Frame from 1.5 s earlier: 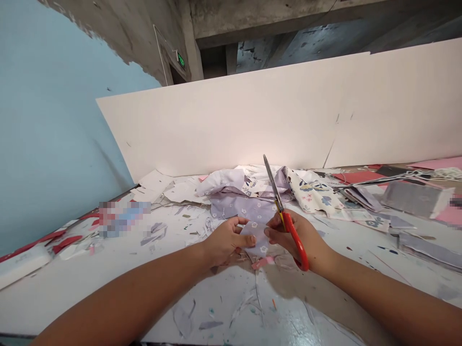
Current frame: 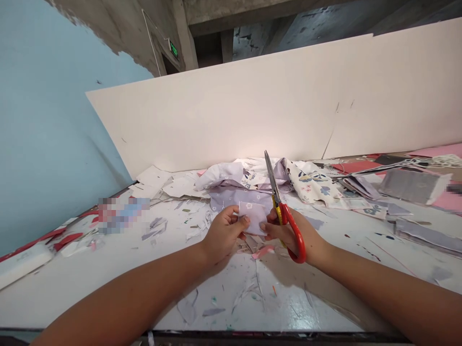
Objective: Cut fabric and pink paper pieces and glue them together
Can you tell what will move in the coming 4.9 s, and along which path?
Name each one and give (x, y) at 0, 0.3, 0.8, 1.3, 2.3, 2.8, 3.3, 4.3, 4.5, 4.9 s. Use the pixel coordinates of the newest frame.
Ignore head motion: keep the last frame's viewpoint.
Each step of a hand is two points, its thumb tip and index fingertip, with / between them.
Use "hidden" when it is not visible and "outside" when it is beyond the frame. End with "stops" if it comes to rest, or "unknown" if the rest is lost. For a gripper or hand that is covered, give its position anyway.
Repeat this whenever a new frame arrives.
scissors with red and yellow handles: (280, 208) (287, 203) (281, 206) (282, 204) (293, 200) (299, 196) (298, 197) (294, 202) (295, 202) (293, 205)
small lavender floral fabric piece: (253, 218) (257, 223) (247, 213) (241, 203) (256, 218) (260, 217) (260, 216) (260, 223) stops
left hand: (253, 218)/(250, 215) (259, 229)/(258, 223) (252, 218)/(251, 216) (249, 206)/(247, 208) (250, 218)/(255, 219) (249, 213)/(250, 210) (249, 215)/(246, 212) (254, 223)/(247, 214) (254, 223)/(248, 216) (254, 225)/(250, 222)
right hand: (263, 225)/(273, 223) (265, 219)/(277, 218) (266, 218)/(273, 224) (259, 218)/(267, 220) (267, 216)/(274, 213) (273, 213)/(281, 205) (275, 215)/(281, 205) (269, 214)/(278, 213) (268, 214)/(277, 214) (268, 221)/(275, 216)

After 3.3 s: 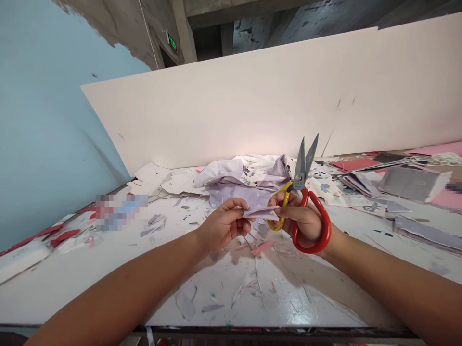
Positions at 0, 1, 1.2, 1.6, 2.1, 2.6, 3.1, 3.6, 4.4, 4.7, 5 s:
scissors with red and yellow handles: (299, 193) (295, 199) (296, 199) (293, 202) (290, 203) (297, 198) (300, 193) (299, 195) (284, 203) (287, 202) (291, 199)
small lavender floral fabric piece: (260, 212) (260, 219) (259, 220) (259, 218) (260, 217) (263, 217) (260, 214) (262, 218) (258, 224) (259, 224) (260, 219)
left hand: (249, 211)/(246, 208) (253, 220)/(246, 210) (254, 219)/(247, 213) (254, 221)/(249, 218) (252, 219)/(251, 218) (255, 220)/(254, 217) (252, 218)/(250, 213) (246, 215)/(249, 217) (255, 219)/(253, 223) (254, 220)/(254, 222) (250, 218)/(251, 217)
right hand: (275, 212)/(282, 202) (269, 210)/(278, 209) (268, 210)/(277, 210) (267, 218)/(275, 212) (274, 218)/(276, 212) (274, 218)/(277, 207) (275, 217)/(284, 201) (280, 220)/(281, 205) (262, 220)/(273, 216) (263, 216)/(274, 212) (267, 210)/(277, 210)

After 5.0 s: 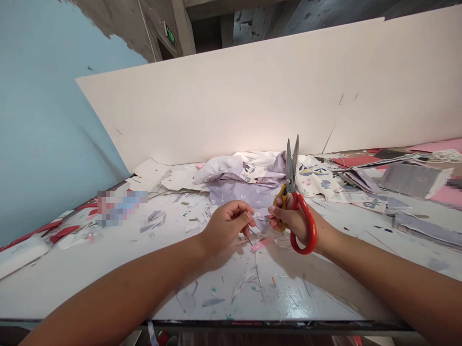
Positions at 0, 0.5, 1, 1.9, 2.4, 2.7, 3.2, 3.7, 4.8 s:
scissors with red and yellow handles: (292, 195) (279, 208) (285, 206) (277, 215) (278, 214) (278, 215) (277, 219) (275, 220) (272, 221)
small lavender floral fabric piece: (261, 215) (262, 225) (260, 221) (241, 202) (239, 201) (240, 201) (242, 204) stops
left hand: (251, 214)/(252, 213) (266, 227)/(261, 236) (264, 220)/(256, 228) (241, 197)/(239, 203) (238, 197)/(237, 204) (238, 198)/(239, 202) (242, 202)/(242, 206) (243, 203)/(240, 211) (242, 202)/(239, 210)
right hand: (268, 206)/(278, 206) (262, 224)/(269, 218) (264, 217)/(271, 214) (266, 237)/(275, 217) (268, 241)/(278, 219) (269, 241)/(276, 219) (268, 242)/(275, 223) (264, 241)/(278, 230) (261, 232)/(282, 238)

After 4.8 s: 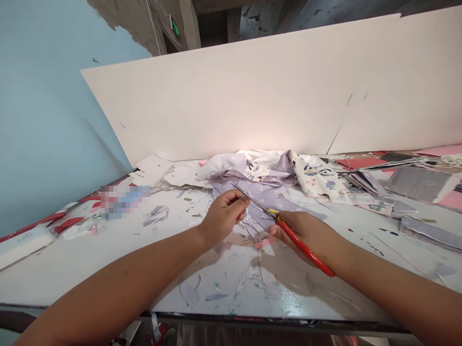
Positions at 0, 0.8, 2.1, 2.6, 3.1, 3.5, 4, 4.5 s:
scissors with red and yellow handles: (277, 219) (275, 219) (282, 204) (282, 204) (280, 206) (278, 207) (290, 200) (275, 210)
small lavender floral fabric piece: (248, 205) (248, 203) (262, 216) (263, 214) (262, 221) (263, 227) (252, 206) (258, 221)
left hand: (248, 199)/(244, 207) (246, 198)/(242, 207) (257, 217)/(261, 210) (262, 217)/(255, 207) (263, 217)/(256, 217) (266, 224)/(254, 220) (249, 200)/(237, 196) (266, 230)/(252, 216)
right hand: (266, 230)/(286, 237) (266, 228)/(282, 240) (271, 216)/(282, 232) (267, 218)/(272, 229) (263, 218)/(273, 231) (264, 220)/(272, 228) (272, 206)/(274, 216) (259, 224)/(270, 232)

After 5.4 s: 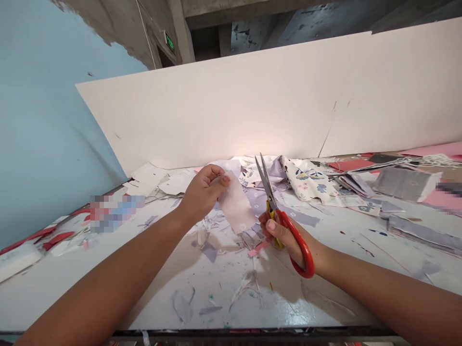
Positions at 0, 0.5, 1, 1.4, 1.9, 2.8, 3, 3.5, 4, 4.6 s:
scissors with red and yellow handles: (275, 210) (271, 212) stops
small lavender floral fabric piece: (236, 203) (244, 202) (248, 200) (247, 200) (248, 200) (244, 200) (244, 200) (243, 200) (244, 199) (245, 203)
left hand: (230, 176)/(225, 179) (242, 167)/(235, 172) (245, 166)/(239, 173) (245, 167)/(239, 172) (245, 168)/(239, 173) (242, 167)/(236, 171) (242, 166)/(236, 172) (240, 166)/(234, 171) (242, 168)/(236, 173) (246, 170)/(240, 175)
right hand: (266, 218)/(264, 230) (267, 217)/(264, 234) (268, 215)/(274, 240) (266, 216)/(267, 237) (266, 216)/(265, 236) (261, 218)/(274, 242) (262, 217)/(273, 242) (260, 217)/(277, 240) (265, 222)/(272, 243) (272, 219)/(266, 238)

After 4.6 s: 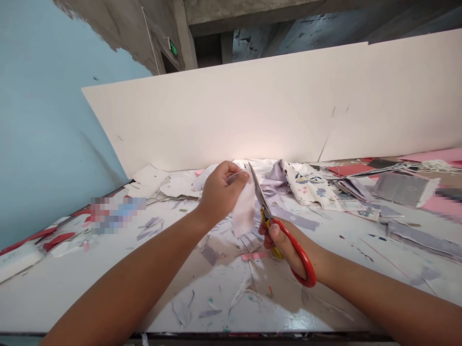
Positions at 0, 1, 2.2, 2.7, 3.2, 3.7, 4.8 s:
scissors with red and yellow handles: (269, 216) (271, 214) (270, 213) (269, 214) (279, 206) (279, 206) (288, 200)
small lavender floral fabric piece: (245, 206) (247, 212) (247, 214) (246, 214) (248, 215) (248, 209) (251, 221)
left hand: (246, 174)/(240, 179) (253, 182)/(247, 186) (254, 181)/(246, 187) (254, 181)/(246, 188) (255, 180)/(248, 186) (243, 176)/(237, 182) (252, 186)/(246, 190)
right hand: (271, 222)/(265, 241) (269, 218)/(270, 239) (264, 217)/(271, 241) (262, 218)/(272, 240) (272, 207)/(268, 225) (259, 228)/(267, 224) (264, 227)/(275, 221)

